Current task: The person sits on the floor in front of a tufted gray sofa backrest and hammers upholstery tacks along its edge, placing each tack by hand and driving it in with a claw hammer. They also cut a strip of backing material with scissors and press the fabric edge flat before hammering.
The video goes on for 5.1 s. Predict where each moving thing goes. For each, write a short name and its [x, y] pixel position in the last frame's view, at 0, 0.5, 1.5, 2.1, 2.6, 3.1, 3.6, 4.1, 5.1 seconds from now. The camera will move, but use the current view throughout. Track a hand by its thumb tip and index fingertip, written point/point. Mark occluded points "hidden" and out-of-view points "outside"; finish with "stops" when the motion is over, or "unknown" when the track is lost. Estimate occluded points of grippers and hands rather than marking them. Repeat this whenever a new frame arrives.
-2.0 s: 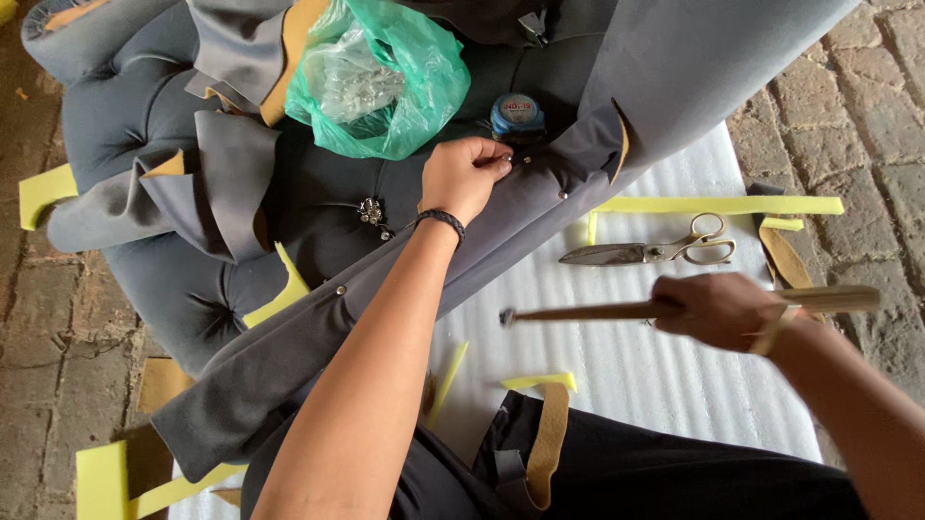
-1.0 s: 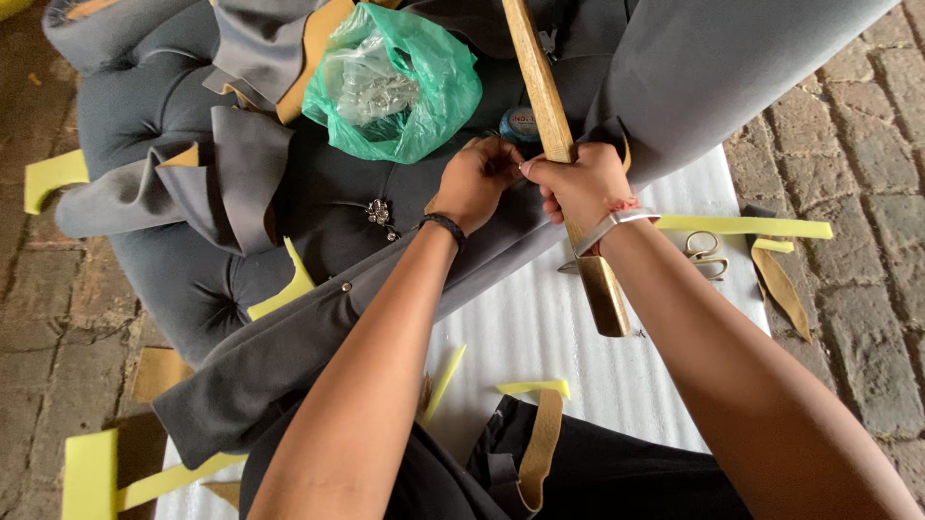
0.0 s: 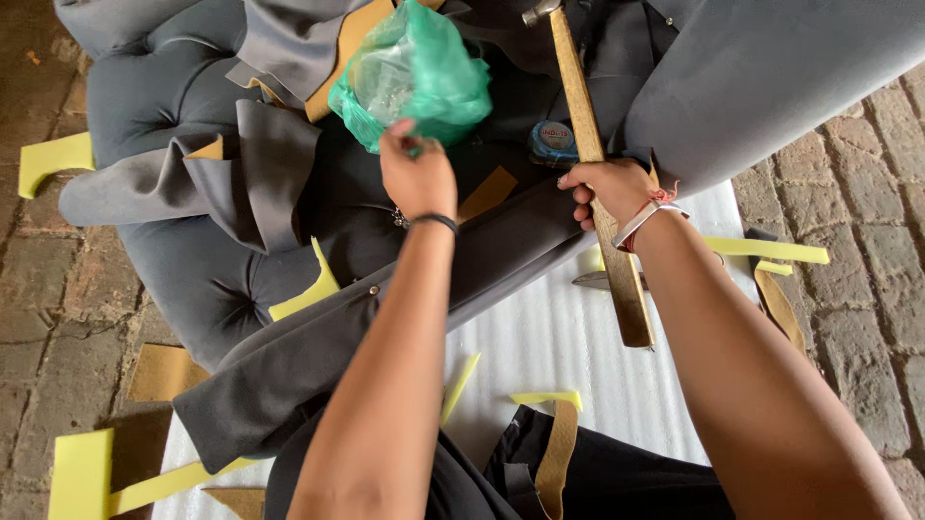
wooden-handled hammer: [593, 166] [587, 173] [650, 275] [649, 283] [645, 280] [654, 276] [672, 265] [644, 266] [636, 280]
left hand: [431, 132]/[409, 113] [538, 192]/[543, 180] [535, 196]/[528, 192] [541, 205]/[538, 191] [540, 197]/[540, 189] [538, 195]/[536, 187] [521, 188]/[523, 180] [496, 166]/[500, 159] [501, 162]/[504, 156]
right hand: [565, 180]/[578, 190] [562, 178]/[565, 187] [662, 308]/[676, 323] [656, 310]/[670, 334] [655, 307]/[664, 321] [656, 301]/[671, 316] [670, 300]/[677, 309] [649, 307]/[656, 308] [635, 307]/[656, 307]

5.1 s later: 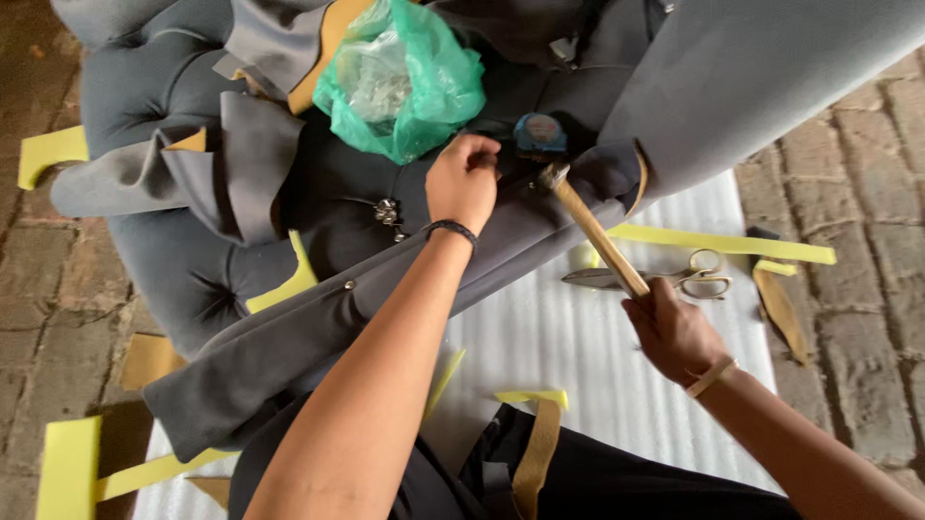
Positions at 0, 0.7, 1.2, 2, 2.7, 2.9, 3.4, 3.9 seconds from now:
wooden-handled hammer: [629, 277] [711, 218] [623, 264] [606, 215] [584, 166] [574, 154] [565, 172] [564, 178]
left hand: [488, 155]/[492, 148] [492, 152]/[496, 145] [417, 163]/[420, 163] [406, 170]/[410, 166] [510, 192]/[511, 190] [509, 196]/[512, 191] [514, 196]/[521, 187] [522, 197]/[528, 188]
right hand: [627, 305]/[650, 306] [692, 236]/[710, 266] [600, 282]/[632, 273] [574, 256]/[574, 247] [548, 176]/[556, 186] [550, 180]/[554, 190] [542, 183]/[548, 191] [540, 188]/[552, 194]

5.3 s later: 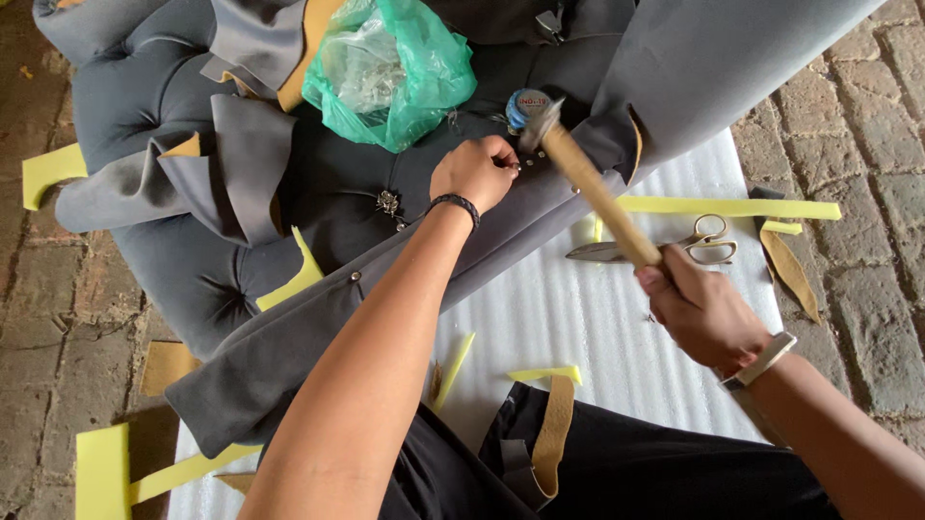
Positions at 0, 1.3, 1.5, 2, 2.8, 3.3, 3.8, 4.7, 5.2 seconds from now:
wooden-handled hammer: [643, 260] [633, 256] [654, 230] [635, 263] [649, 248] [631, 259] [638, 241] [548, 132] [541, 137]
left hand: [513, 169]/[512, 165] [480, 159]/[501, 152] [480, 155]/[488, 148] [477, 147]/[484, 141] [480, 148]/[484, 138] [399, 180]/[403, 172] [365, 183]/[376, 184] [505, 132]/[510, 134] [493, 182]/[481, 169]
right hand: [642, 267]/[656, 288] [634, 271]/[654, 297] [647, 256]/[655, 271] [625, 277]/[640, 298] [638, 268]/[637, 278] [610, 282]/[627, 283] [616, 268]/[619, 263] [510, 136]/[512, 148] [519, 158]/[531, 165]

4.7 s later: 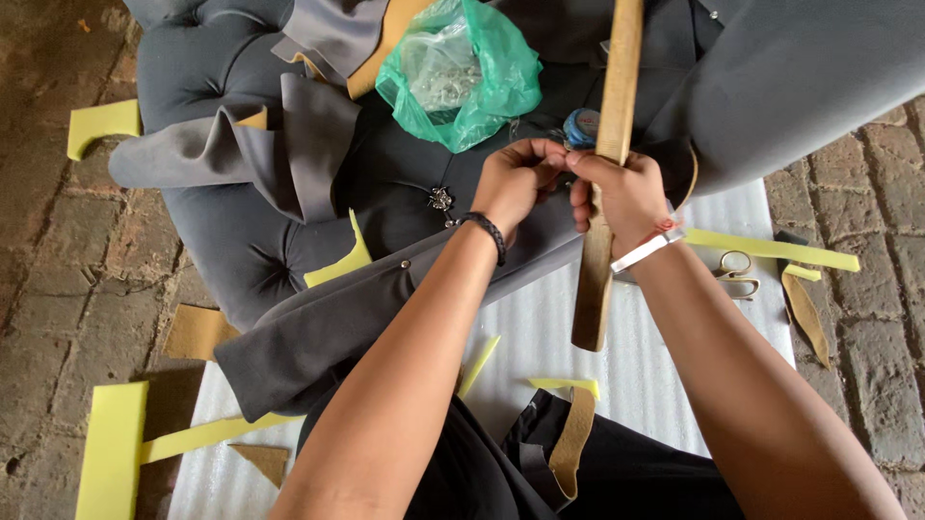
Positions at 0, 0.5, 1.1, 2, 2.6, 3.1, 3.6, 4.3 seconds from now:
wooden-handled hammer: [610, 159] [594, 162] [595, 173] [615, 189] [678, 288] [672, 294] [669, 291] [684, 293]
silver upholstery tack: [565, 156] hidden hidden hidden [553, 192] stops
left hand: [561, 153]/[565, 156] [542, 198]/[530, 185] [542, 196]/[542, 188] [554, 199]/[552, 190] [553, 202]/[544, 191] [556, 202]/[548, 191] [541, 205]/[538, 188] [534, 198]/[536, 190]
right hand: [573, 158]/[571, 169] [570, 179]/[580, 187] [566, 183]/[576, 191] [597, 181]/[596, 203] [675, 284]/[683, 310] [669, 299]/[682, 321] [676, 297]/[679, 316] [671, 290]/[674, 310]

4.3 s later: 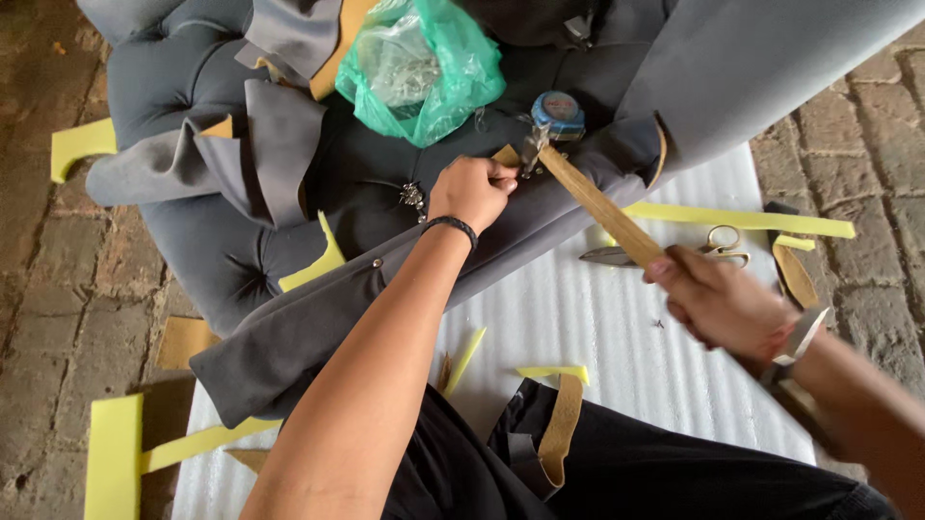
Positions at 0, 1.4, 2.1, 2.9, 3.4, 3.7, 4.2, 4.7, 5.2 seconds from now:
wooden-handled hammer: [665, 267] [652, 277] [667, 261] [694, 227] [658, 270] [675, 249] [632, 324] [639, 385] [639, 385]
left hand: [511, 182]/[513, 174] [500, 178]/[507, 175] [492, 173]/[501, 169] [487, 169]/[498, 167] [494, 166]/[501, 164] [553, 232]/[547, 175] [476, 259]/[475, 197] [490, 241]/[504, 205] [459, 212]/[458, 205]
right hand: [651, 265]/[657, 286] [636, 271]/[651, 305] [657, 276]/[682, 297] [707, 244]/[674, 259] [660, 265]/[651, 296] [647, 271]/[664, 271] [658, 297]/[655, 291] [559, 266]/[544, 235] [504, 238]/[505, 207]

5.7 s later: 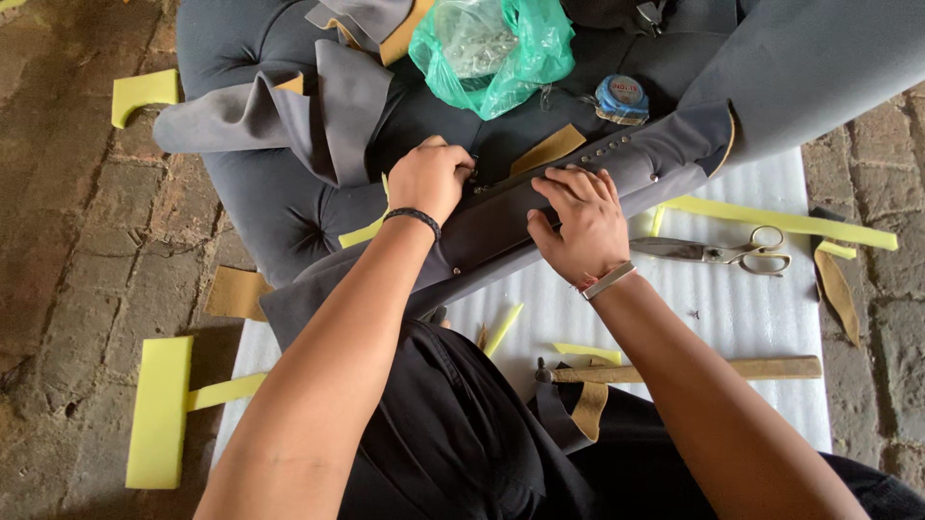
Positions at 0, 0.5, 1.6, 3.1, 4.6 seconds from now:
wooden-handled hammer: [676, 371] [676, 371] [676, 371] [676, 371] [722, 297]
silver upholstery tack: hidden [450, 151] [518, 158] [571, 168] [565, 172]
left hand: [465, 167]/[469, 163] [448, 145]/[448, 145] [517, 159]/[510, 157] [568, 176]/[566, 164] [564, 176]/[558, 173]
right hand: [535, 212]/[538, 182] [557, 194]/[554, 180] [525, 157]/[526, 157] [577, 172]/[576, 177] [709, 322]/[722, 320]

